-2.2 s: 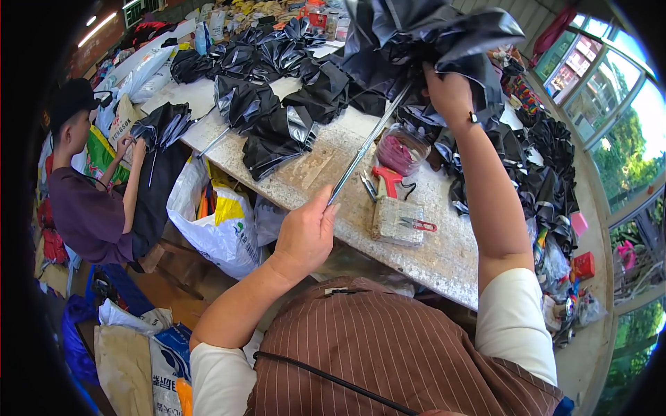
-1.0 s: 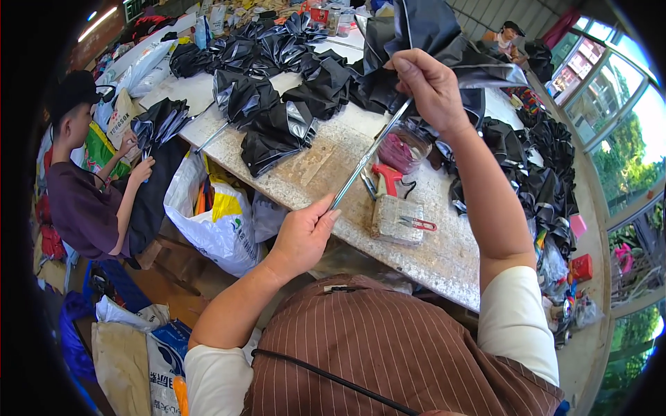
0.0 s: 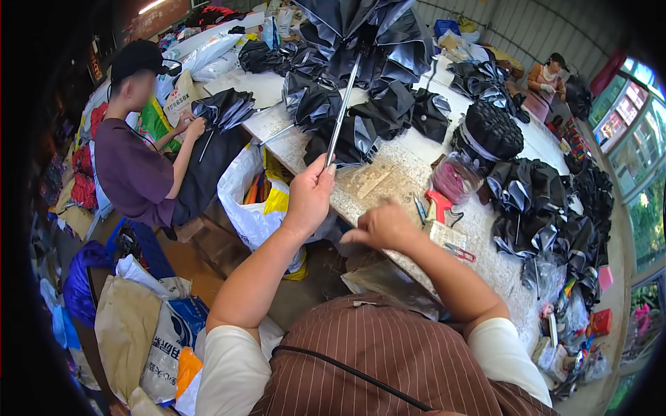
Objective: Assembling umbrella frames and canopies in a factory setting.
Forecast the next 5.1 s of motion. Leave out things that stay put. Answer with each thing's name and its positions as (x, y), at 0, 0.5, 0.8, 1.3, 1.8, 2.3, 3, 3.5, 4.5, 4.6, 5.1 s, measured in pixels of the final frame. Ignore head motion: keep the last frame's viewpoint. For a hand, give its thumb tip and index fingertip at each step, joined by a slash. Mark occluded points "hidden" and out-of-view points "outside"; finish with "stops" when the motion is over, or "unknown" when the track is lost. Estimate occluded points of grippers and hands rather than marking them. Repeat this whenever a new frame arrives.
black and silver folding umbrella: (361, 44) (477, 37) (525, 43) (595, 87) (537, 69) (440, 98) (387, 197) stops
red-handled thread snips: (459, 252) (459, 252) (459, 252) (459, 252) (459, 252) (459, 252) (456, 252) (448, 257) (376, 237) (363, 244) (354, 233)
left hand: (332, 171)/(338, 162) (390, 203)/(409, 197) (433, 194)/(444, 178) (458, 247)/(476, 238) (379, 261)/(411, 250) (344, 276)/(378, 271) (367, 257)/(373, 266) (358, 250)/(359, 244) (363, 279)/(365, 282) (361, 270)/(369, 273) (361, 268)/(373, 270)
right hand: (350, 237)/(369, 230) (472, 47)/(445, 46) (517, 53)/(503, 58) (615, 58)/(599, 53) (577, 16)/(554, 7) (470, 65)/(451, 65) (463, 260)/(467, 247) (448, 268)/(448, 269) (377, 246)/(383, 245) (369, 247)/(374, 248) (356, 241)/(358, 244)

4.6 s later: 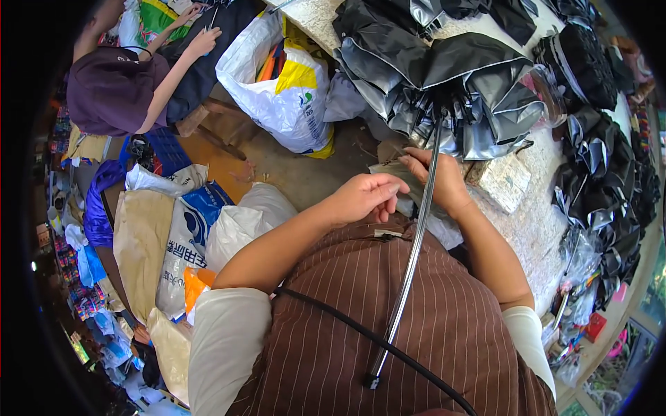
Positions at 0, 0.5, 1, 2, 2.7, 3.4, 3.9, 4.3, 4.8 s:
black and silver folding umbrella: (441, 96) (441, 96) (444, 95) (457, 81) outside (409, 146) outside (632, 64) (522, 45)
red-handled thread snips: (404, 154) (393, 135) (461, 187) (503, 174) (507, 183) stops
left hand: (395, 190)/(403, 194) (396, 194)/(410, 196) (432, 187)/(454, 187) (461, 185)/(471, 189) (343, 88)/(359, 87) (252, 194)/(264, 193) (259, 158)/(263, 138) (360, 157)/(373, 125) (406, 98)/(408, 100)
right hand: (411, 157)/(417, 156) (393, 144)/(396, 145) (458, 191)/(460, 182) (497, 178)/(506, 166) (540, 167)/(540, 157) (613, 246)/(638, 224) (554, 137)/(535, 109) unknown

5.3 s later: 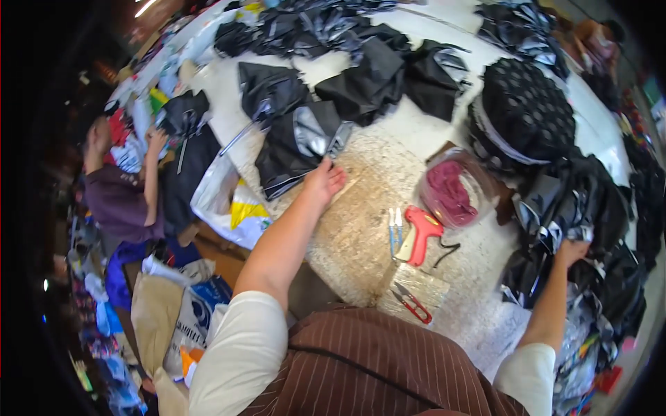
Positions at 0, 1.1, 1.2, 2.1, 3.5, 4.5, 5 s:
black and silver folding umbrella: (567, 206) hidden hidden hidden hidden (549, 218) (549, 218)
black and silver folding umbrella: (300, 146) (368, 203) (255, 248) hidden hidden (292, 275) (321, 248)
red-handled thread snips: (412, 303) (412, 303) (412, 303) (412, 303) (412, 303) (412, 303) (431, 292)
left hand: (330, 154)/(338, 162) (297, 312)/(297, 305) (293, 317)/(294, 310) (230, 351)/(243, 355) (246, 403)/(264, 410) (290, 334)/(304, 350) (305, 284)/(312, 278)
right hand: (578, 234)/(590, 226) (183, 270)/(196, 246) (260, 221)/(271, 204) unknown

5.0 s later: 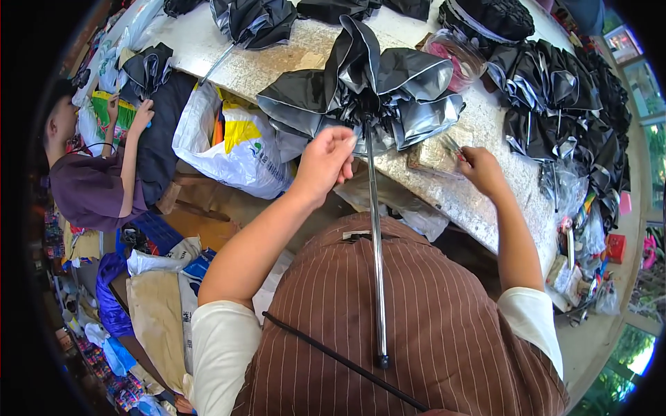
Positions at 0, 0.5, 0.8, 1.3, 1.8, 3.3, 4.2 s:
red-handled thread snips: (456, 151) (413, 121) (392, 100) (423, 150) (411, 150) (396, 104) (380, 179)
left hand: (353, 142)/(354, 140) (382, 107)/(383, 112) (374, 110)/(378, 113) (353, 187)/(356, 187) (351, 201)/(354, 200) (337, 184)/(340, 183) (333, 189)/(338, 191)
right hand: (468, 163)/(466, 147) (421, 129)/(418, 129) (401, 105)/(400, 108) (426, 148)/(433, 142) (418, 161)/(425, 156) (402, 112)/(402, 116) (384, 185)/(385, 175)

